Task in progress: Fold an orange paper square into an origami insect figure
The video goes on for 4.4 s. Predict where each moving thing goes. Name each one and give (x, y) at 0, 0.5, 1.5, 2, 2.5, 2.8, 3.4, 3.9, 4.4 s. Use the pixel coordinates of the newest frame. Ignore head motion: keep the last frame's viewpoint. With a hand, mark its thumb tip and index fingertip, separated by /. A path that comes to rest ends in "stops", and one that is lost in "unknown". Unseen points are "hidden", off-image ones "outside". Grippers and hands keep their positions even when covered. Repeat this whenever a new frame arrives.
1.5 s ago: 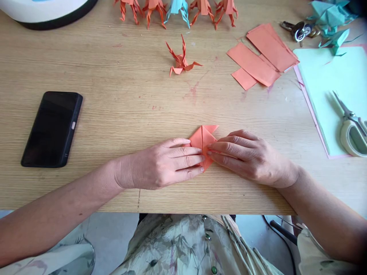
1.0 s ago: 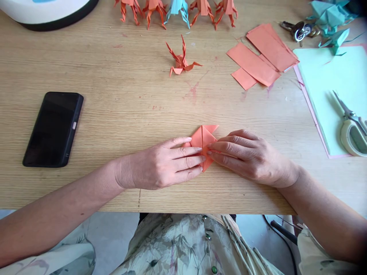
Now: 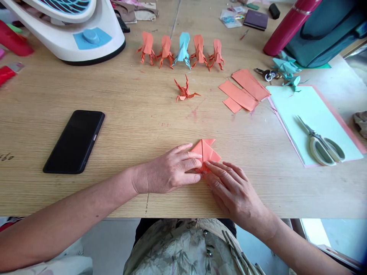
left hand: (192, 176)/(200, 179) (188, 161)/(199, 158) (191, 158)/(194, 157) (195, 155)/(205, 152) (202, 159)/(205, 153) (202, 161)/(204, 154) (200, 161)/(200, 152) (191, 161)/(190, 153) (180, 152)/(197, 150)
right hand: (212, 186)/(203, 176) (214, 185)/(203, 176) (214, 185)/(202, 176) (214, 184)/(204, 177) (212, 182)/(201, 176) (215, 171)/(207, 179) (207, 145)/(199, 148) (199, 152)/(195, 151) (201, 151)/(194, 143)

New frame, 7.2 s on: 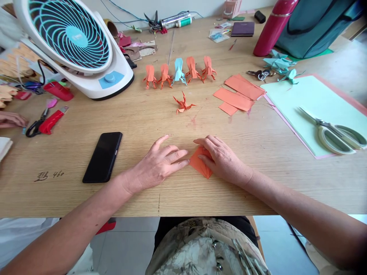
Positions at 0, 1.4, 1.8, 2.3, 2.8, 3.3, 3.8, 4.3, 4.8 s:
folded orange origami paper: (201, 161) (201, 156) (201, 156) (205, 155) (202, 141) (207, 142) (207, 133) (204, 132) (208, 148)
left hand: (172, 161)/(188, 162) (164, 160)/(175, 159) (167, 156)/(174, 156) (204, 152)/(195, 148) (207, 135)/(204, 130) (217, 137)/(207, 130) (217, 138)/(209, 130) (208, 135)/(205, 127) (207, 150)/(206, 133)
right hand: (202, 154)/(194, 145) (206, 132)/(207, 124) (207, 131)/(207, 123) unknown

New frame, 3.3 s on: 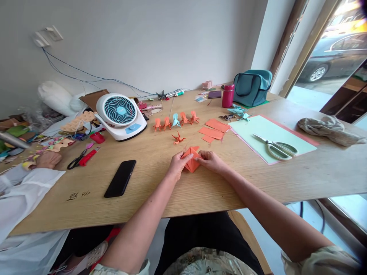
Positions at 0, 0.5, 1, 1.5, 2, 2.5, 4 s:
left hand: (196, 154)/(192, 153) (196, 155)/(195, 153) (191, 154)/(192, 151) (193, 165)/(193, 155) (185, 168)/(190, 168) (187, 172)/(189, 172) (186, 169)/(189, 168)
right hand: (193, 159)/(203, 162) (195, 151)/(202, 159) (200, 157)/(194, 154) (202, 166)/(197, 167) (201, 170)/(199, 173) (199, 170)/(199, 173) (197, 167)/(199, 168)

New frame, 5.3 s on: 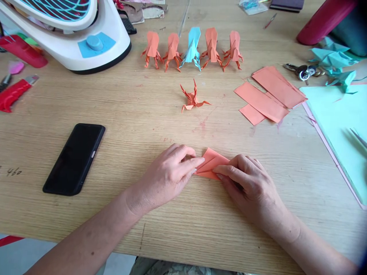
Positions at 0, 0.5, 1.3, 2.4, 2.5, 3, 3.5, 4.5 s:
folded orange origami paper: (210, 163) (212, 163) (210, 164) (210, 163) (210, 164) (217, 168) (217, 167) (220, 168)
left hand: (192, 166)/(205, 163) (202, 167)/(204, 166) (195, 191)/(208, 179) (190, 191)/(200, 177) (193, 192)/(200, 177) (199, 195)/(207, 177) (199, 197)/(211, 177) (204, 212)/(215, 179)
right hand: (223, 173)/(215, 174) (223, 172)/(218, 176) (221, 172)/(218, 175) (223, 173)/(219, 177) (223, 172)/(219, 177) (244, 178)/(234, 176) (241, 180)/(223, 178) (243, 190)/(228, 184)

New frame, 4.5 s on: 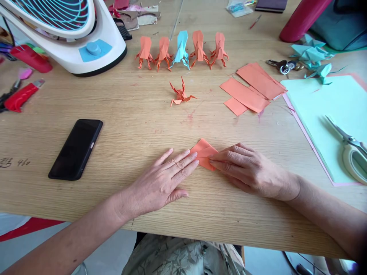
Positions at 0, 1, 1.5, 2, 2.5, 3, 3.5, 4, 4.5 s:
folded orange origami paper: (204, 154) (204, 154) (204, 154) (204, 154) (204, 156) (198, 173) (202, 166) (200, 162) (201, 160)
left hand: (190, 193)/(199, 164) (193, 200)/(199, 163) (192, 198)/(199, 163) (191, 192)/(198, 159) (190, 195)/(194, 165) (189, 177)/(207, 170) (199, 168)/(203, 155) (201, 162)/(201, 156) (204, 172)/(205, 168)
right hand: (224, 172)/(211, 167) (227, 180)/(217, 176) (231, 179)/(213, 172) (224, 177)/(216, 174) (227, 181)/(217, 178) (221, 182)/(211, 168) (225, 174)/(212, 160) (220, 168)/(205, 161) (221, 166)/(210, 165)

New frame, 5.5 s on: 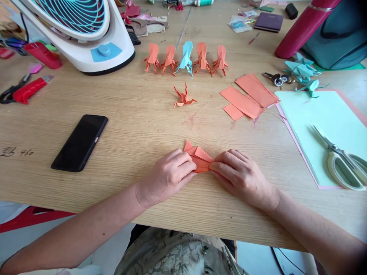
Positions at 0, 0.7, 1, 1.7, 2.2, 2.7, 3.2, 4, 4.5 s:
left hand: (194, 168)/(193, 174) (192, 165)/(192, 169) (191, 163)/(190, 166) (191, 159)/(190, 162) (191, 172)/(207, 161) (192, 195)/(205, 163) (192, 197)/(206, 165) (191, 195)/(205, 166) (204, 166)/(203, 167)
right hand: (217, 167)/(212, 172) (216, 167)/(213, 171) (215, 166)/(212, 169) (217, 165)/(211, 170) (217, 164)/(210, 168) (228, 163)/(217, 163) (225, 171)/(205, 167) (236, 166)/(225, 163) (225, 166)/(224, 168)

